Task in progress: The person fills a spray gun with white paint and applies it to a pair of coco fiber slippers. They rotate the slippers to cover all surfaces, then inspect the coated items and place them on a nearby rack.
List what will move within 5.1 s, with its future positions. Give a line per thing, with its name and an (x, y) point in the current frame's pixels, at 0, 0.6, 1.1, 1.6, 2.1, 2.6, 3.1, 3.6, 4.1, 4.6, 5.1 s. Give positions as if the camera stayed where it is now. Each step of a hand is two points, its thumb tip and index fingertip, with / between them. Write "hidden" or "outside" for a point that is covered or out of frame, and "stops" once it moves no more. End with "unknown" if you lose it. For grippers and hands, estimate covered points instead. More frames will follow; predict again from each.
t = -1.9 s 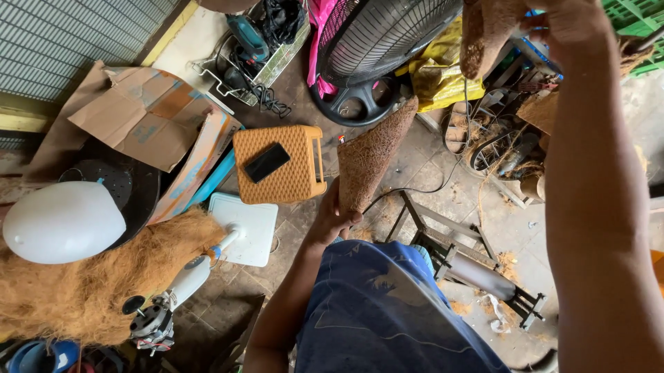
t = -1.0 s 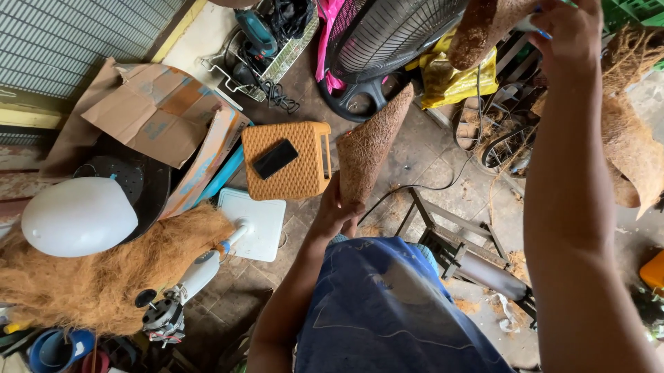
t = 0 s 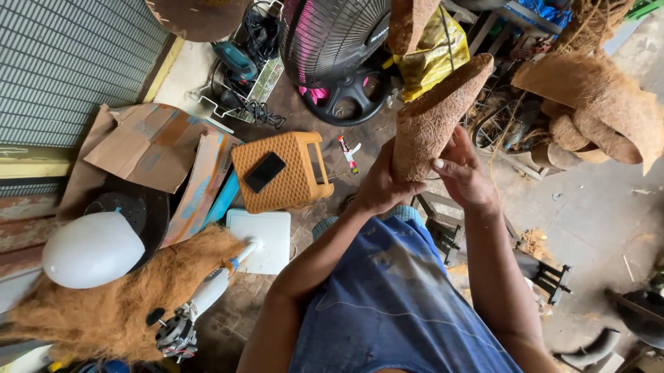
coco fiber slipper: (436, 119) (435, 141) (431, 159) (394, 183) (379, 206) (405, 224) (434, 251) (477, 298) (512, 350) (520, 352) (513, 322)
left hand: (431, 189)/(410, 136) (436, 191)/(410, 145) (415, 201)/(399, 159) (371, 223)/(358, 180) (357, 244)/(342, 198) (365, 250)/(375, 203) (390, 263)/(413, 228) (429, 295)/(465, 271) (465, 341)/(506, 324) (468, 338)/(514, 327) (456, 317)/(494, 298)
right hand: (437, 165)/(445, 126) (432, 175)/(435, 137) (437, 173)/(436, 148) (426, 180)/(417, 153) (408, 206)/(405, 174) (438, 227)/(448, 199) (465, 270)/(479, 248) (518, 327)/(529, 304) outside/(562, 368) outside/(568, 368) (551, 354)/(559, 329)

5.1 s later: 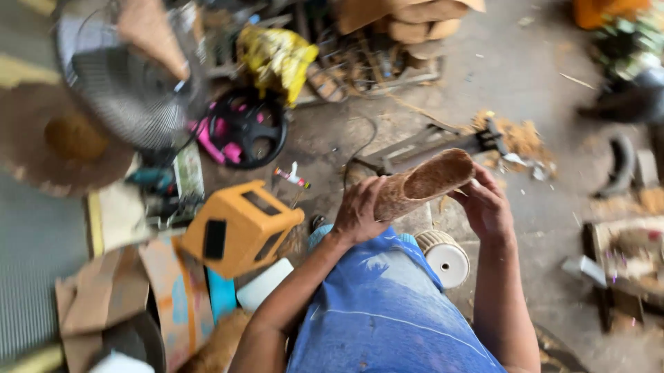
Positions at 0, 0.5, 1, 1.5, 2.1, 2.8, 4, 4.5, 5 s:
coco fiber slipper: (423, 184) (346, 172) (297, 178) (281, 179) (278, 182) (299, 184) (404, 188) (476, 190) (509, 192)
left hand: (387, 218)/(384, 178) (336, 218)/(309, 181) (295, 224)/(264, 190) (282, 222)/(250, 189) (272, 220)/(241, 189) (288, 223)/(263, 187) (372, 217)/(372, 178) (434, 216)/(454, 171) (457, 207)/(492, 165)
right hand: (472, 184)/(464, 160) (388, 153)/(375, 138) (331, 155)/(322, 146) (309, 157)/(301, 148) (308, 160)/(302, 150) (332, 169)/(329, 157) (452, 206)/(452, 189) (520, 271)/(522, 259) (504, 273)/(508, 266)

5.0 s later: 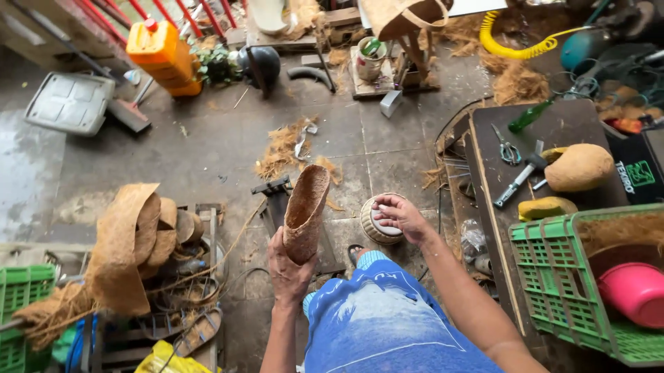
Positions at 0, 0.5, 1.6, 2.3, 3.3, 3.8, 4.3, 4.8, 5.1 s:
coco fiber slipper: (305, 212) (300, 216) (263, 244) (250, 181) (196, 56) outside outside outside outside
left hand: (317, 255)/(279, 228) (318, 257)/(276, 234) (290, 279)/(244, 268) (279, 207)/(234, 204) (229, 74)/(188, 74) (143, 18)/(97, 15) outside outside outside
right hand: (381, 208)/(375, 200) (379, 208)/(373, 199) (344, 215)/(338, 208) (329, 139)/(322, 138) outside outside outside outside outside

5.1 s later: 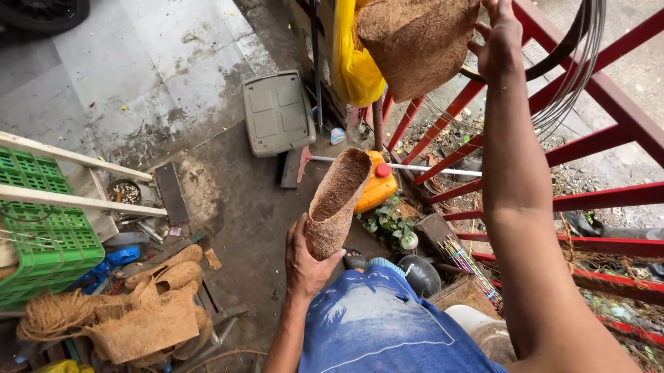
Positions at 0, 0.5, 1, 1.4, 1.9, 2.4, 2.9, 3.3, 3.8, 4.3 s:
coco fiber slipper: (336, 203) (330, 206) (318, 206) (265, 254) outside outside outside outside outside outside
bent piece of metal wire: hidden hidden (425, 56) (321, 206) (204, 352) outside outside outside outside outside
left hand: (341, 252)/(302, 217) (340, 254)/(299, 220) (333, 252)/(290, 224) (297, 288)/(247, 284) outside outside outside outside outside outside
right hand: outside outside/(512, 22) (409, 116)/(410, 91) (340, 205)/(330, 196) (208, 348)/(202, 337) outside outside outside outside outside

